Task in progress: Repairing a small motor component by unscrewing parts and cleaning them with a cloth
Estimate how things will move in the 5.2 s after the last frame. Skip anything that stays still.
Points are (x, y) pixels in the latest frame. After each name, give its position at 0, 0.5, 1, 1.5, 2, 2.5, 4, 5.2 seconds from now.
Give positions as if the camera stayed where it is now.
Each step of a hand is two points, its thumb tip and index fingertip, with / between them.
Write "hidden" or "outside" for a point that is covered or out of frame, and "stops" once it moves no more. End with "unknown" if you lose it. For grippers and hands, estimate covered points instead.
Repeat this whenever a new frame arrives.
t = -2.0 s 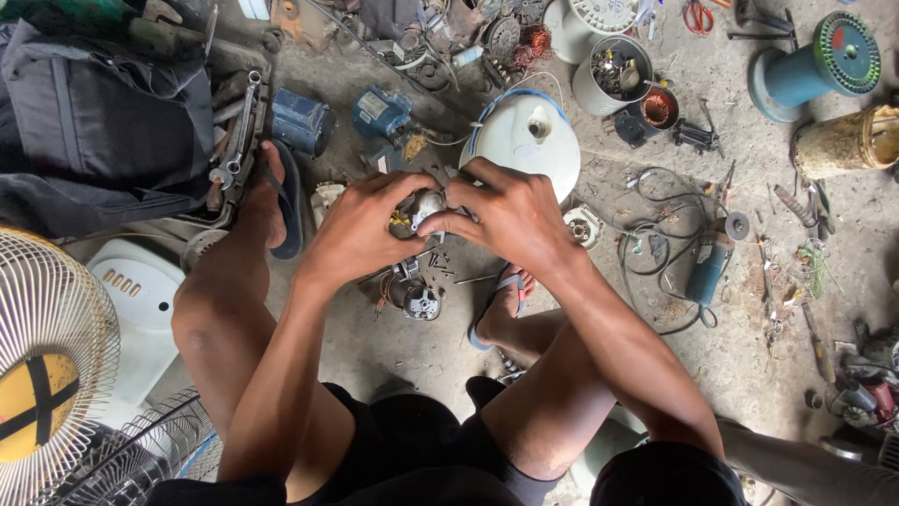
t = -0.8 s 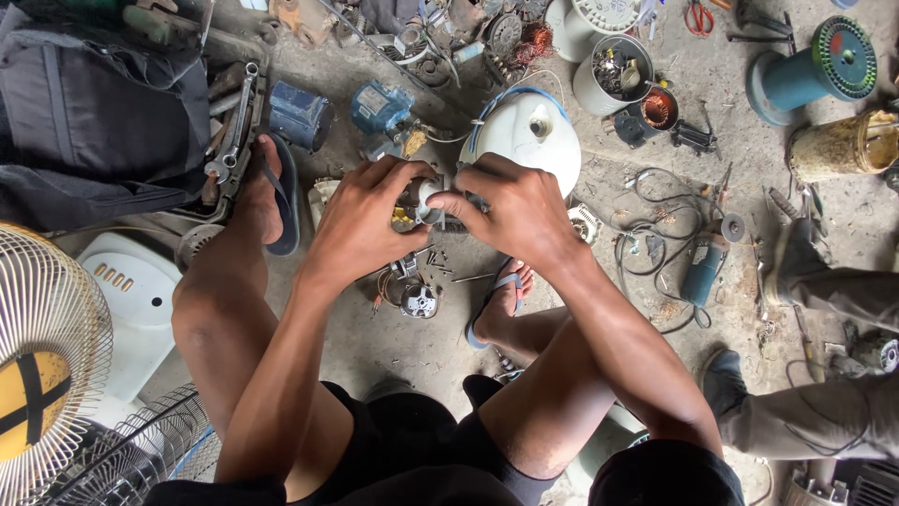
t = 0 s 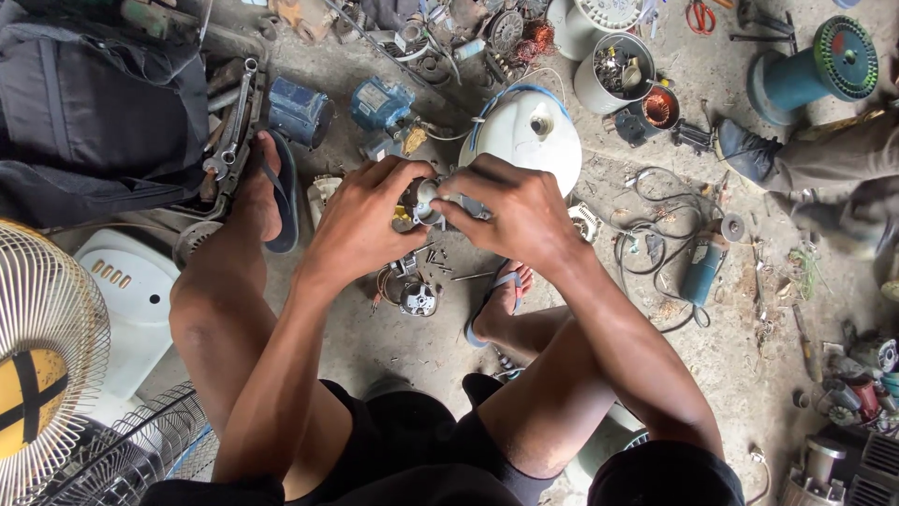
gray gearbox housing with link arm: (424, 205) (424, 203) (422, 203) (422, 203) (423, 204) (426, 204) (406, 187) (418, 178)
white plastic gear with shaft: (427, 193) (429, 190) (427, 190) (427, 190) (428, 192) (432, 192) (478, 149) (464, 171)
small gray gearbox cover: hidden (475, 208) (472, 208) (475, 209) (475, 209) (479, 204) (554, 160) (512, 157)
left hand: (422, 227)/(431, 171) (423, 228)/(435, 174) (420, 227)/(431, 175) (416, 231)/(430, 174) (419, 229)/(433, 171) (428, 229)/(434, 170) (404, 214)/(408, 151) (417, 202)/(425, 142)
right hand: (435, 206)/(447, 199) (443, 207)/(448, 197) (442, 210)/(443, 196) (440, 208)/(442, 192) (439, 206)/(444, 193) (446, 198)/(454, 192) (506, 142)/(508, 151) (480, 164)/(480, 157)

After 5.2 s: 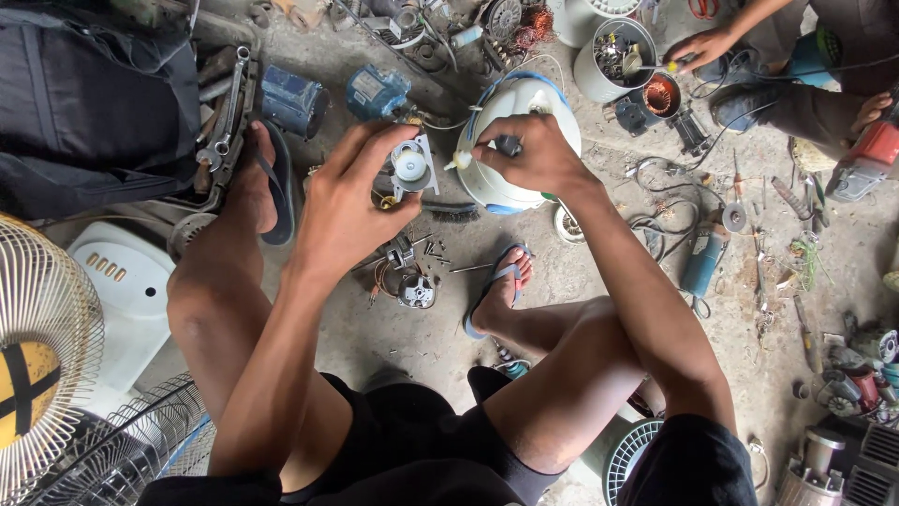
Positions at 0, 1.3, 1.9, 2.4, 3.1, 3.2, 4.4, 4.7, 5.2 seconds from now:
gray gearbox housing with link arm: (410, 166) (373, 136) (395, 147) (405, 163) (400, 168) (404, 172) (379, 171) (343, 148) (315, 159)
white plastic gear with shaft: (459, 160) (454, 199) (442, 139) (410, 150) (405, 158) (409, 161) (415, 165) (471, 187) (448, 264)
green and black screwdriver: hidden (515, 205) hidden hidden hidden hidden hidden hidden (492, 296)
small gray gearbox cover: (508, 145) (506, 150) (525, 149) (473, 142) hidden hidden hidden (512, 169) hidden
left hand: (410, 191)/(416, 128) (392, 167)/(354, 104) (398, 173)/(385, 114) (406, 187)/(402, 130) (405, 191)/(400, 134) (408, 196)/(407, 141) (400, 195)/(374, 149) (362, 173)/(331, 116) (348, 158)/(311, 128)
right hand: (476, 153)/(476, 145) (470, 166)/(460, 165) (469, 140)/(475, 128) (437, 157)/(429, 153) (447, 164)/(435, 181) (449, 165)/(437, 179) (431, 161)/(449, 153) (485, 172)/(492, 172) (458, 259)/(463, 260)

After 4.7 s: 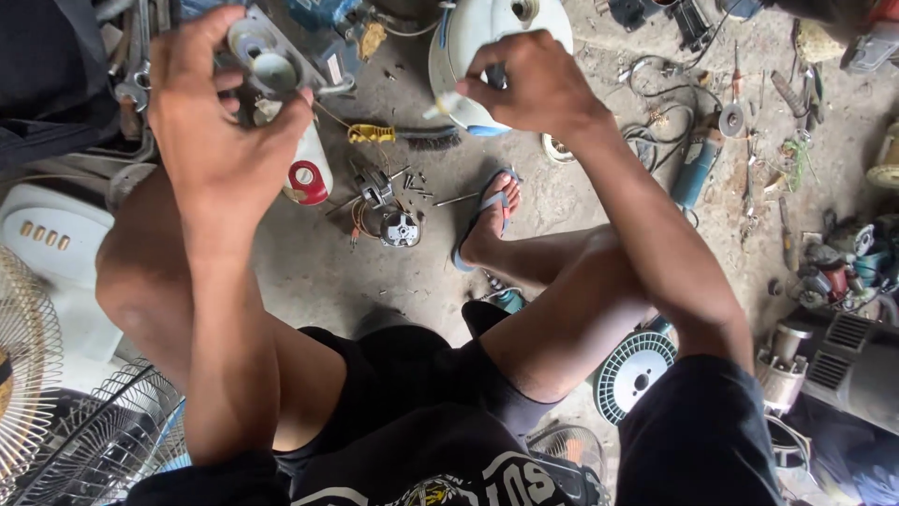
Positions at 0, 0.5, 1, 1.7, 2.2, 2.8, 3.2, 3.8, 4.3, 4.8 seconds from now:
gray gearbox housing with link arm: (268, 63) (229, 82) hidden hidden (279, 69) (269, 92) (260, 98) (377, 109) (434, 113) (441, 113)
white plastic gear with shaft: (445, 104) (428, 195) (410, 220) (412, 210) (413, 206) (414, 203) hidden hidden hidden hidden
green and black screwdriver: hidden (478, 226) hidden hidden (504, 174) (454, 250) (474, 234) (606, 177) (602, 177) (584, 166)
small gray gearbox cover: (494, 76) hidden hidden hidden hidden hidden (438, 223) stops
left hand: (302, 97)/(240, 15) (277, 77)/(210, 33) (280, 94)/(175, 141) (289, 101)/(196, 145) (320, 99)/(256, 15) (301, 98)/(234, 64) (292, 97)/(233, 69) (400, 151)/(381, 46) (449, 159)/(447, 56) (449, 161)/(454, 61)
right hand: (462, 83)/(469, 82) (438, 189)/(444, 189) (416, 227)/(421, 229) (406, 207)/(414, 209) (443, 148)/(410, 99) (416, 216)/(432, 195) (441, 211)/(454, 191) unknown

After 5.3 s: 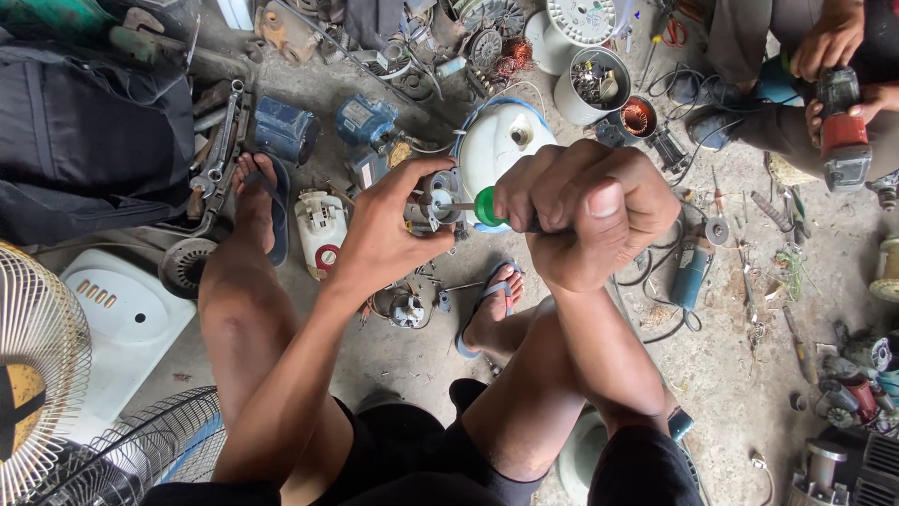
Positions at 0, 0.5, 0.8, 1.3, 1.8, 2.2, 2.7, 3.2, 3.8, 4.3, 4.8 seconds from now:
gray gearbox housing with link arm: (438, 200) (435, 199) (422, 191) (410, 197) (406, 201) (407, 197) (391, 204) (349, 215) (331, 222) stops
green and black screwdriver: (490, 207) (486, 205) (490, 197) (471, 199) (453, 221) (448, 207) (424, 205) (400, 207) (403, 216) (420, 218) (423, 227)
left hand: (446, 230)/(452, 163) (443, 232)/(448, 164) (441, 215)/(437, 153) (432, 225)/(420, 166) (432, 218)/(422, 171) (428, 219)/(424, 165) (421, 221)/(409, 177) (370, 232)/(353, 190) (346, 222)/(321, 196) (355, 224)/(336, 200) (353, 219)/(332, 198)
right hand: (601, 190)/(568, 213) (589, 191)/(559, 213) (565, 171)/(566, 168) (470, 233)/(575, 173) (462, 260)/(509, 219) (465, 242)/(474, 183) (456, 226)/(415, 227) (418, 232)/(395, 182) (447, 223)/(444, 145) (446, 216)/(452, 164) (441, 248)/(433, 215)

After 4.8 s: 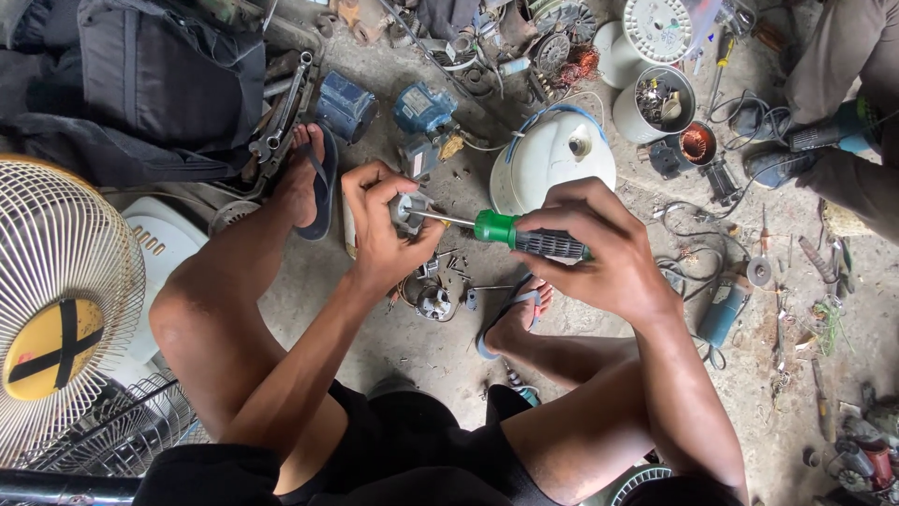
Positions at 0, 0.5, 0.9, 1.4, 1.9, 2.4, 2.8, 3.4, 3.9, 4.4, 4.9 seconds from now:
gray gearbox housing with link arm: (409, 211) (408, 210) (408, 212) (409, 212) (410, 210) (414, 201) (400, 188) (439, 238) (442, 233) (450, 241) (442, 251)
green and black screwdriver: (501, 229) (502, 228) (508, 226) (509, 226) (510, 227) (522, 220) (545, 204) (566, 208) (560, 210) (523, 180) (480, 208)
left hand: (423, 209)/(412, 186) (421, 209)/(411, 186) (420, 210)/(409, 187) (419, 211)/(411, 187) (422, 211)/(409, 182) (434, 214)/(414, 173) (426, 204)/(399, 159) (464, 204)/(471, 175) (464, 200)/(474, 189) (469, 205)/(489, 204) (459, 210)/(468, 220)
right hand: (515, 252)/(516, 220) (516, 256)/(515, 217) (548, 224)/(538, 190) (546, 218)/(533, 192) (539, 236)/(528, 215) (531, 235)/(532, 215) (558, 229)/(570, 192) (576, 233)/(575, 202) (573, 231)/(572, 201) (565, 187)/(518, 205) (471, 229)/(494, 208)

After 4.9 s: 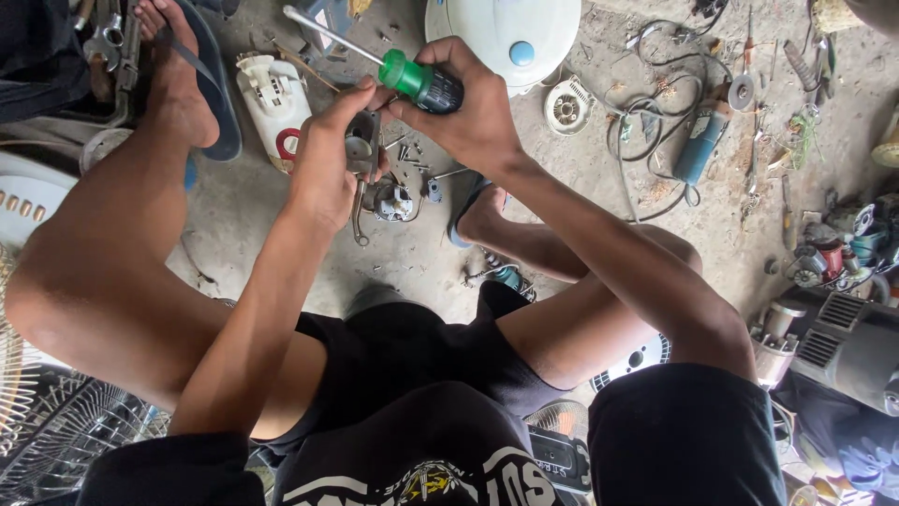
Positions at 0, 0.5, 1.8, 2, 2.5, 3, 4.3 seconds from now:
gray gearbox housing with link arm: (361, 148) (320, 130) (263, 119) (291, 115) (375, 95) (340, 103) (353, 98)
green and black screwdriver: (400, 73) (436, 99) (441, 163) (468, 84) (476, 100) (470, 97) (462, 83)
left hand: (367, 83)/(387, 95) (318, 70)/(331, 66) (224, 57)/(251, 64) (258, 54)/(286, 67) (303, 15)/(400, 21) (210, 25)/(341, 45) (301, 107)/(336, 27)
right hand: (395, 107)/(419, 69) (426, 122)/(450, 103) (435, 176)/(449, 161) (460, 93)/(480, 80) (441, 139)/(443, 138) (411, 143)/(439, 115) (435, 136)/(446, 98)

